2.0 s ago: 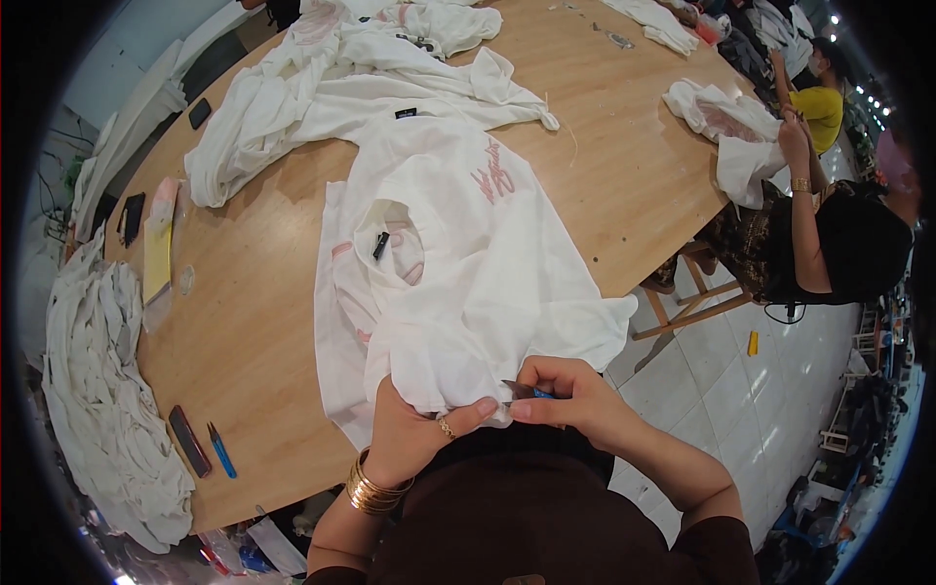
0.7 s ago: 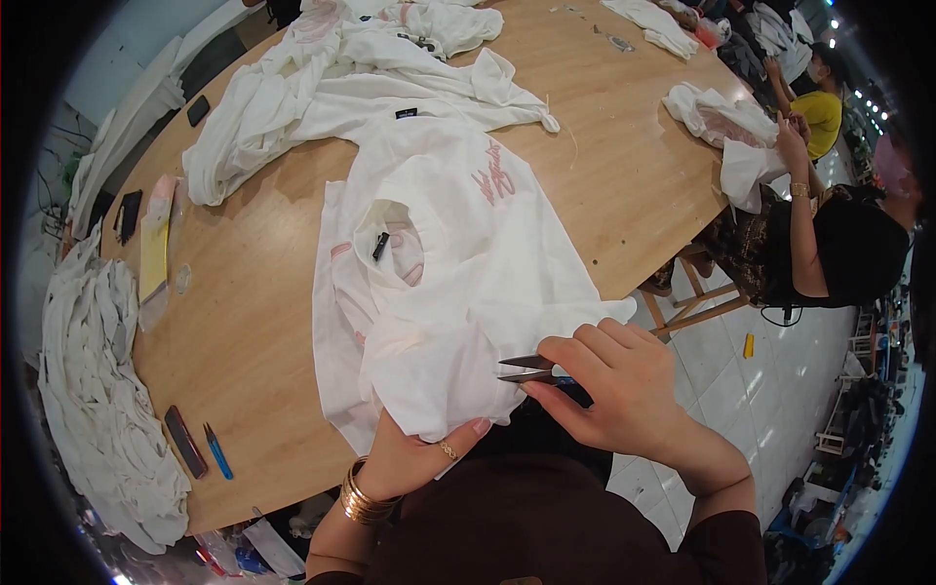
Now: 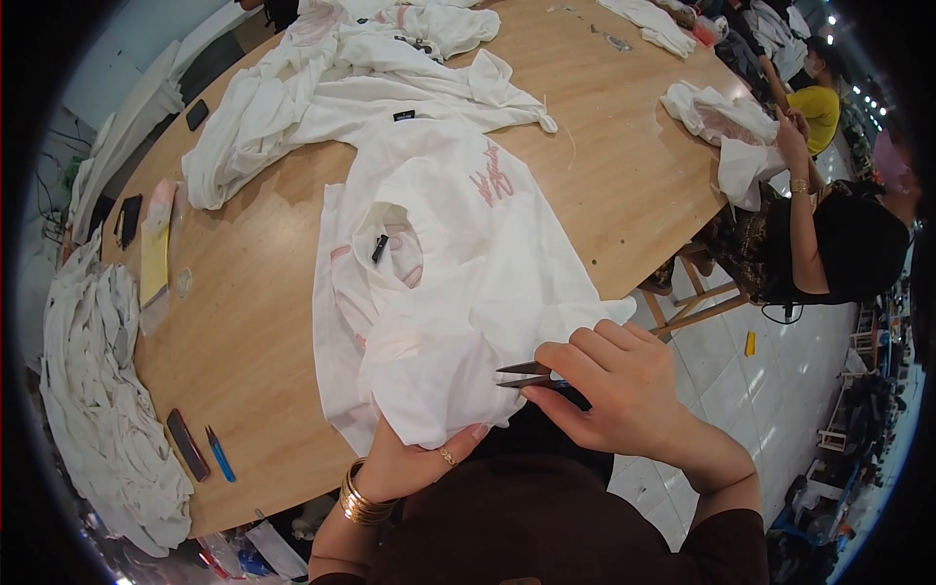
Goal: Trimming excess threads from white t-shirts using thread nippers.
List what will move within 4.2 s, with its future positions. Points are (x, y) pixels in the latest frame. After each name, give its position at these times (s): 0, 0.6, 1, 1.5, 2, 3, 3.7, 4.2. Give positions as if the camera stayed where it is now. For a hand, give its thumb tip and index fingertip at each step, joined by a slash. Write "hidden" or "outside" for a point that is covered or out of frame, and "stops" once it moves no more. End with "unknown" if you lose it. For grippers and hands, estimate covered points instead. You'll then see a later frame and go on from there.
blue-handled thread nippers: (541, 377) (541, 379) (538, 373) (532, 362) (538, 380) (540, 378) (539, 374) (557, 391)
left hand: (482, 432)/(456, 365) (480, 430)/(456, 363) (482, 423)/(461, 365) (486, 415)/(465, 361) (484, 415)/(457, 354) (489, 413)/(469, 351) (487, 414)/(472, 362) (489, 416)/(480, 368)
right hand: (542, 386)/(554, 362) (525, 393)/(543, 365) (516, 391)/(538, 364) (507, 376)/(529, 356) (520, 394)/(543, 374) (530, 388)/(557, 378) (501, 388)/(545, 395) (524, 358)/(558, 383)

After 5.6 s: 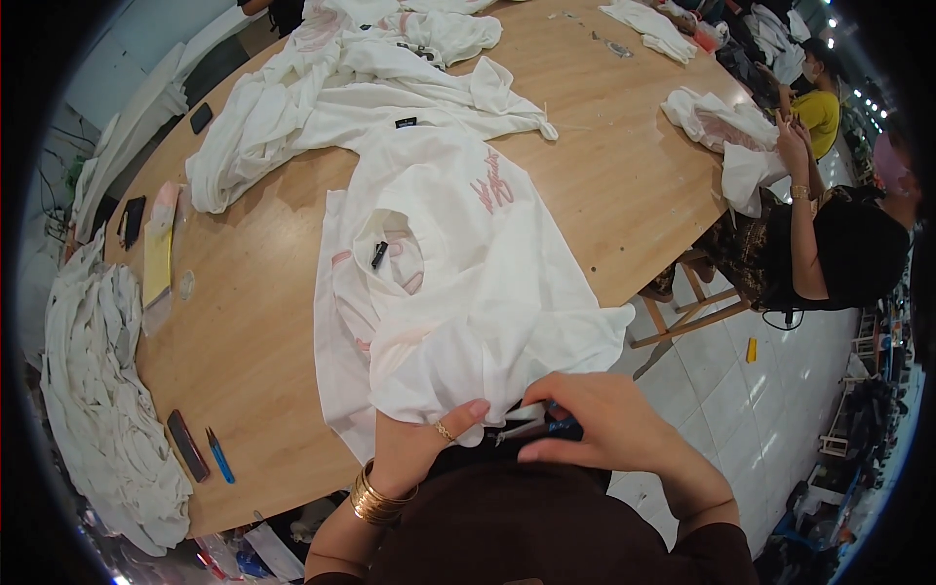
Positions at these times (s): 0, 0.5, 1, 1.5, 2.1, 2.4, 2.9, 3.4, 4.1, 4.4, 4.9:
blue-handled thread nippers: (541, 424) (537, 383) (540, 384) (536, 381) (542, 391) (539, 399) (537, 395) (539, 393) stops
left hand: (482, 405)/(454, 354) (488, 419)/(452, 359) (490, 420)/(455, 360) (491, 419)/(454, 358) (480, 414)/(443, 352) (482, 415)/(450, 352) (485, 412)/(455, 346) (490, 416)/(459, 357) (491, 419)/(459, 360) (491, 417)/(458, 358) (499, 421)/(474, 369)
right hand: (529, 445)/(535, 404) (531, 395)/(549, 377) (536, 394)/(552, 379) (527, 391)/(541, 372) (533, 401)/(550, 388) (534, 406)/(549, 393) (531, 406)/(546, 388) (535, 404)/(548, 386) (534, 403)/(549, 385) (516, 415)/(546, 384) (513, 408)/(564, 409)

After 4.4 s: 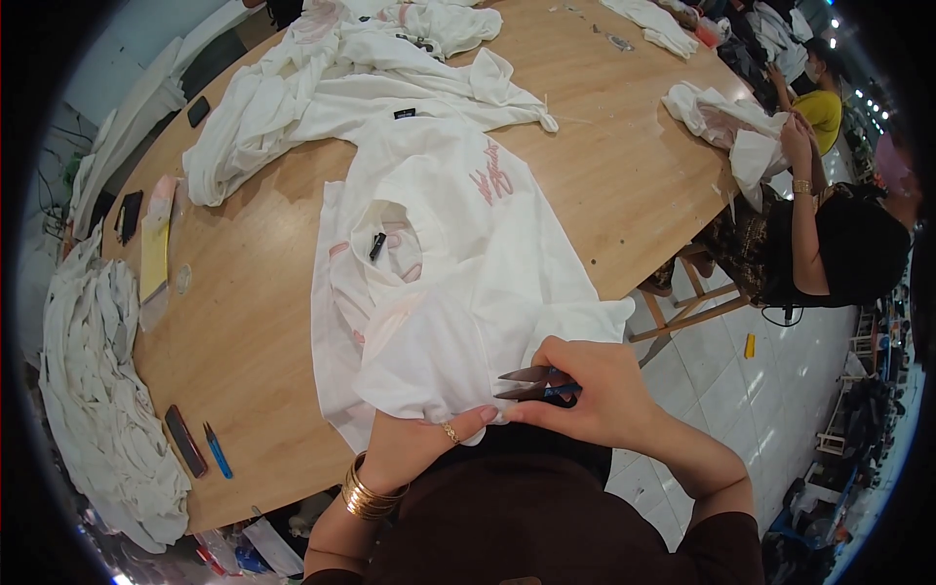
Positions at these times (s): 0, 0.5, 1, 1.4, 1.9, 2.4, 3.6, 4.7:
blue-handled thread nippers: (543, 386) (543, 382) (567, 387) (639, 372) (538, 401) (556, 397) (542, 416) (552, 405)
left hand: (490, 411)/(456, 351) (497, 415)/(472, 362) (503, 417)/(482, 366) (473, 387)/(441, 335) (492, 401)/(462, 354) (483, 391)/(449, 347) (494, 390)/(474, 352) (508, 415)/(495, 358)
right hand: (515, 409)/(545, 377) (513, 401)/(564, 402) (548, 413)/(576, 411) (612, 398)/(618, 387) (508, 386)/(504, 370) (531, 395)/(529, 383) (543, 405)/(527, 389) (543, 414)/(528, 399)

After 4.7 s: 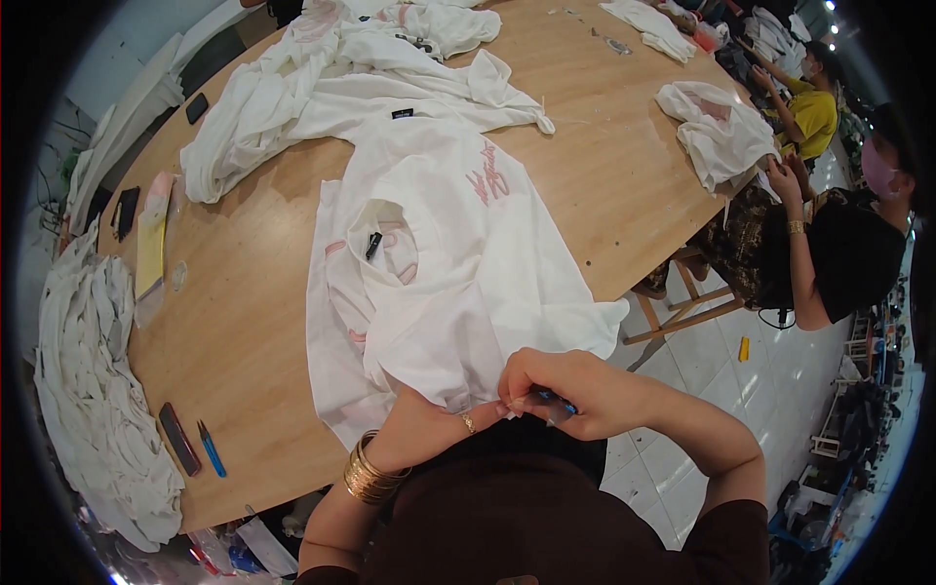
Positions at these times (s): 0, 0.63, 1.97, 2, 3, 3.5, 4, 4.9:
blue-handled thread nippers: (547, 404) (550, 398) (546, 414) (548, 411) (550, 406) (644, 325) (556, 392) (548, 380)
left hand: (503, 414)/(490, 356) (488, 410)/(469, 351) (493, 408)/(476, 362) (493, 405)/(475, 360) (481, 360)/(454, 326) (444, 349)/(423, 311) (439, 353)/(467, 331) (436, 366)/(421, 331)
right hand: (538, 413)/(522, 397) (528, 403)/(514, 371) (516, 393)/(514, 385) (518, 393)/(516, 385) (516, 418)/(509, 402) (622, 337)/(627, 327) (521, 398)/(534, 382) (547, 391)/(530, 362)

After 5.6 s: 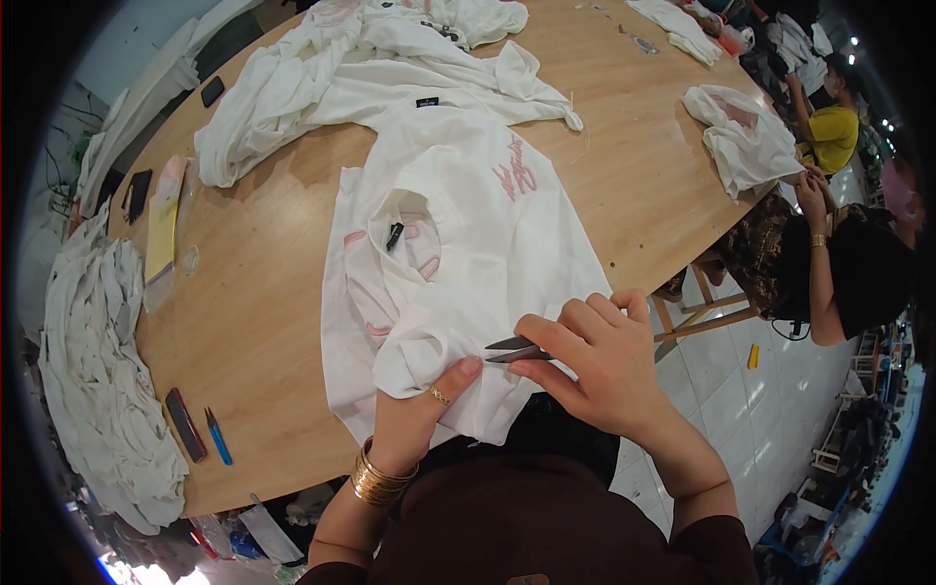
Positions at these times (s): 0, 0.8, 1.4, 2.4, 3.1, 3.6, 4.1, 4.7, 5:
blue-handled thread nippers: (528, 348) (531, 348) (534, 349) (541, 375) (542, 375) (543, 371) (546, 373) (557, 364) (561, 375)
left hand: (471, 368)/(459, 338) (472, 362)/(463, 344) (476, 367)/(463, 347) (483, 371)/(467, 337) (487, 371)/(470, 341) (486, 375)/(470, 347) (493, 378)/(475, 348) (499, 383)/(487, 353) (504, 382)/(488, 352)
right hand: (521, 365)/(530, 333) (528, 359)/(535, 339) (533, 358)/(539, 340) (535, 383)/(552, 366) (541, 380)/(555, 369) (531, 379)/(550, 367) (543, 377)/(557, 368) (517, 394)/(555, 378) (521, 405)/(556, 388)

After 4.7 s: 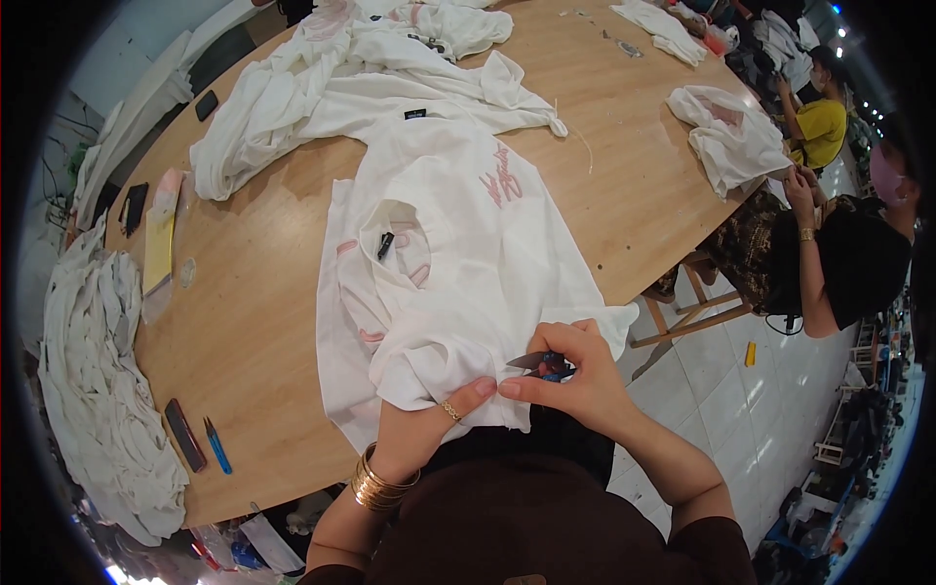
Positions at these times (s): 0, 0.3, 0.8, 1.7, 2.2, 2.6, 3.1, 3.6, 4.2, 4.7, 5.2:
blue-handled thread nippers: (544, 364) (549, 374) (561, 383) (532, 370) (534, 364) (532, 371) (530, 370) (533, 366) (547, 371) (550, 376) (559, 381)
right hand: (506, 394)/(543, 378) (509, 404)/(545, 387) (521, 420)/(562, 394) (522, 380)/(546, 366) (521, 377)/(546, 360) (524, 379)/(549, 365) (520, 381)/(545, 364) (509, 388)/(539, 363) (509, 405)/(547, 380) (520, 411)/(552, 384) (527, 419)/(555, 388)

